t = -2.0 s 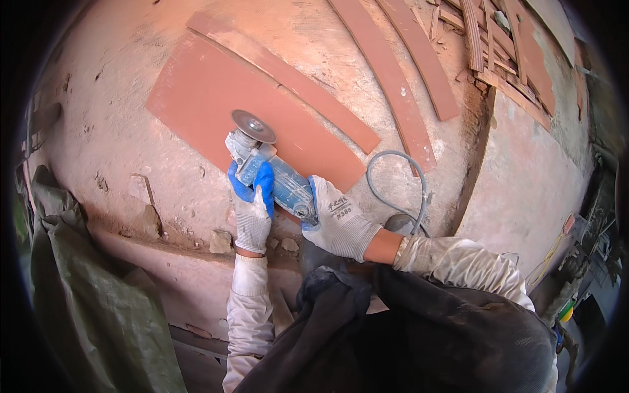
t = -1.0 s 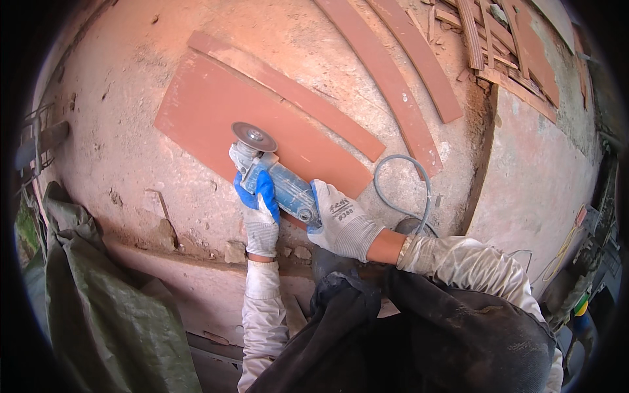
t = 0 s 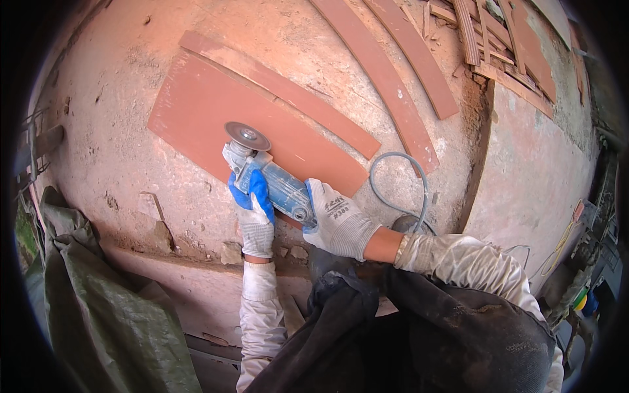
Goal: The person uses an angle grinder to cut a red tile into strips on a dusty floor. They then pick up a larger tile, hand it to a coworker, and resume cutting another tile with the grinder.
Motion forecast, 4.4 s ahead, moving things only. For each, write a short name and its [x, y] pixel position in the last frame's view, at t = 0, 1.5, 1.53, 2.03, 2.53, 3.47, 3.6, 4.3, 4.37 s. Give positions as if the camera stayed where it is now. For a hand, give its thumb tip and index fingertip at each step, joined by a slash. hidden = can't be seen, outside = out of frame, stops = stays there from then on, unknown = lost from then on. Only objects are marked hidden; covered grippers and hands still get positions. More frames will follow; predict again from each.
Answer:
blue angle grinder: [271, 181] [287, 257] [291, 257] [257, 199] [261, 199] [343, 236] [343, 239] [357, 225] [360, 223]
left hand: [253, 177]/[247, 162] [269, 245]/[249, 230] [269, 243]/[248, 229] [235, 187]/[225, 171] [237, 191]/[251, 172] [335, 235]/[337, 215] [333, 240]/[338, 219] [331, 230]/[340, 191] [332, 221]/[339, 181]
right hand: [307, 226]/[314, 191] [443, 229]/[442, 206] [446, 231]/[442, 209] [380, 226]/[357, 160] [316, 244]/[315, 202] [392, 274]/[393, 240] [390, 274]/[395, 240] [418, 295]/[417, 245] [421, 293]/[419, 241]

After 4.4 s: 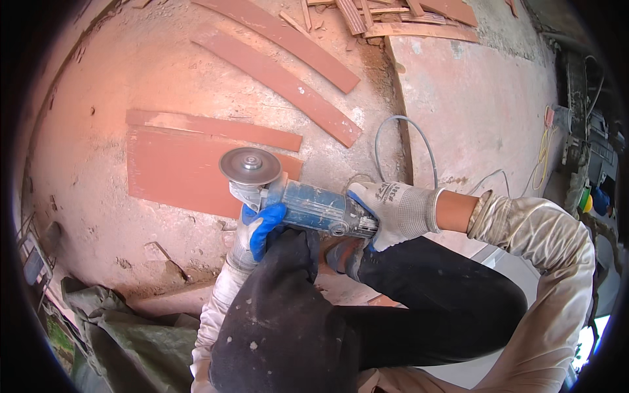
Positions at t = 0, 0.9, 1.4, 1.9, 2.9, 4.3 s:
blue angle grinder: [297, 202] [308, 212] [317, 213] [318, 210] [314, 209] [285, 206]
left hand: [273, 209]/[273, 178] [305, 223]/[298, 205] [310, 221]/[308, 208] [309, 218]/[307, 205] [305, 215]/[300, 206] [270, 206]/[269, 197]
right hand: [371, 241]/[355, 199] [352, 230]/[341, 201] [357, 233]/[348, 208] [358, 229]/[347, 205] [356, 229]/[345, 204] [329, 228]/[322, 202]

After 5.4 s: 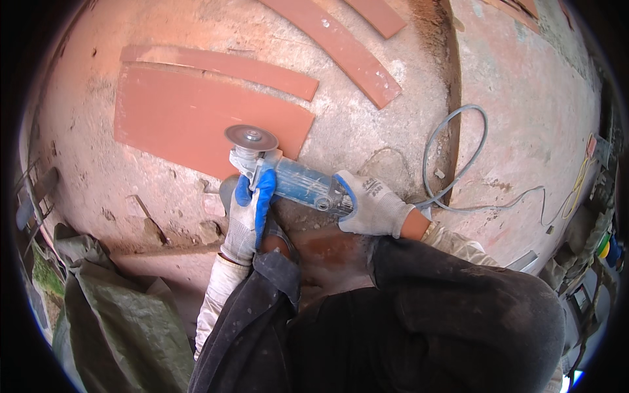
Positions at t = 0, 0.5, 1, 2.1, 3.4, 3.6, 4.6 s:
blue angle grinder: [287, 179] [298, 182] [305, 184] [310, 189] [281, 180] [279, 175] [320, 155]
left hand: [267, 181]/[268, 164] [277, 185]/[277, 167] [288, 185]/[284, 170] [290, 192]/[289, 168] [264, 181]/[249, 162] [266, 191]/[250, 174] [235, 189]/[219, 177]
right hand: [341, 218]/[339, 186] [350, 223]/[347, 188] [357, 226]/[354, 189] [363, 228]/[359, 192] [335, 215]/[313, 178] [337, 210]/[317, 173] [369, 202]/[355, 159]

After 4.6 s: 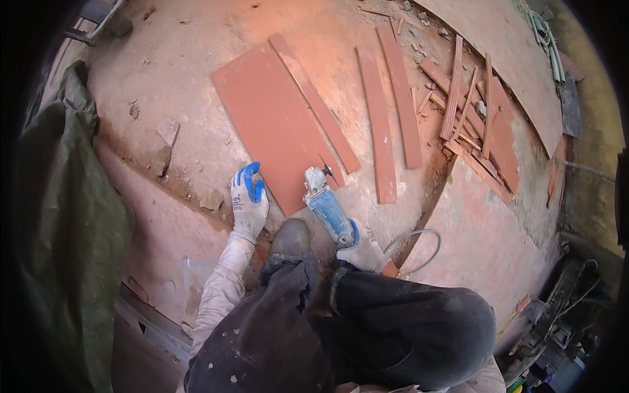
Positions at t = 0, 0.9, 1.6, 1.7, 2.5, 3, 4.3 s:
blue angle grinder: [326, 205] [259, 54] [247, 83] stops
left hand: [260, 184]/[257, 168] [224, 73]/[226, 87] [242, 75]/[250, 86] [242, 75]/[250, 86] [239, 72]/[246, 88] [239, 72]/[246, 88] [242, 78]/[249, 93]
right hand: [338, 252]/[344, 222] [264, 99]/[275, 87] [256, 115]/[271, 101] [256, 115]/[271, 101] [253, 113]/[273, 95] [252, 111]/[270, 95] [253, 113]/[266, 102]

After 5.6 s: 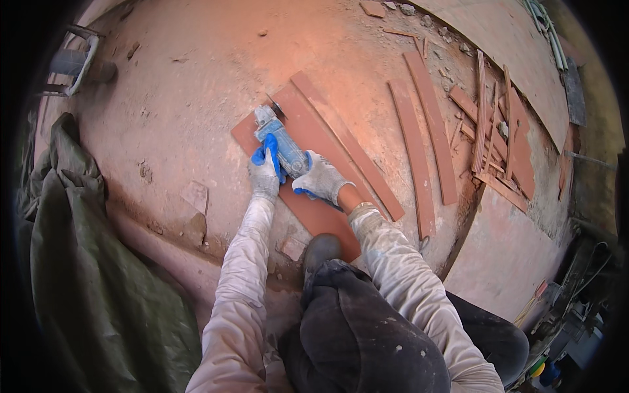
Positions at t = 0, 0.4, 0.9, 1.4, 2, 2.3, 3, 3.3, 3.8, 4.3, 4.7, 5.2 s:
blue angle grinder: [279, 141] [280, 144] [281, 146] [281, 146] [282, 148] [282, 148] [285, 152] [286, 154] [291, 160] [293, 163] [296, 166] [297, 170]
left hand: [269, 136]/[279, 152] [271, 138]/[279, 154] [274, 136]/[280, 158] [273, 146]/[256, 147] [262, 150]/[256, 137] [263, 150]/[257, 137] [266, 147]/[257, 137] [265, 148]/[255, 137] [266, 148]/[256, 136] [264, 148]/[255, 135] stops
right hand: [296, 185]/[303, 167] [297, 188]/[307, 158] [299, 189]/[308, 166] [299, 188]/[307, 164] [300, 190]/[308, 169] [300, 190]/[309, 171] [302, 196]/[310, 171] [305, 198]/[313, 179] [310, 204]/[318, 176] [312, 209]/[322, 181] [315, 212]/[325, 184] [316, 215]/[326, 189]

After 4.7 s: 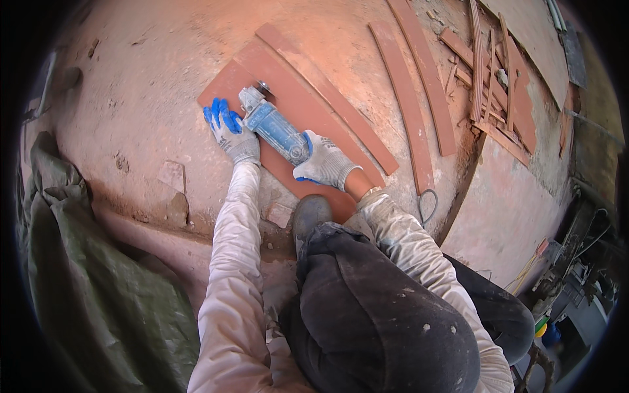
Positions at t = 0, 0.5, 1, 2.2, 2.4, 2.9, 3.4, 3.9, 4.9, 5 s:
blue angle grinder: [272, 126] [275, 130] [280, 134] [287, 143] [289, 145] [289, 147] [293, 151] [296, 156] [293, 160] [294, 161]
right hand: [299, 173]/[307, 141] [300, 177]/[309, 146] [305, 179]/[313, 147] [313, 190]/[320, 157] [314, 191]/[321, 158] [314, 193]/[321, 161] [317, 197]/[323, 169] [321, 202]/[327, 174] [320, 206]/[326, 176] [320, 207]/[327, 178]

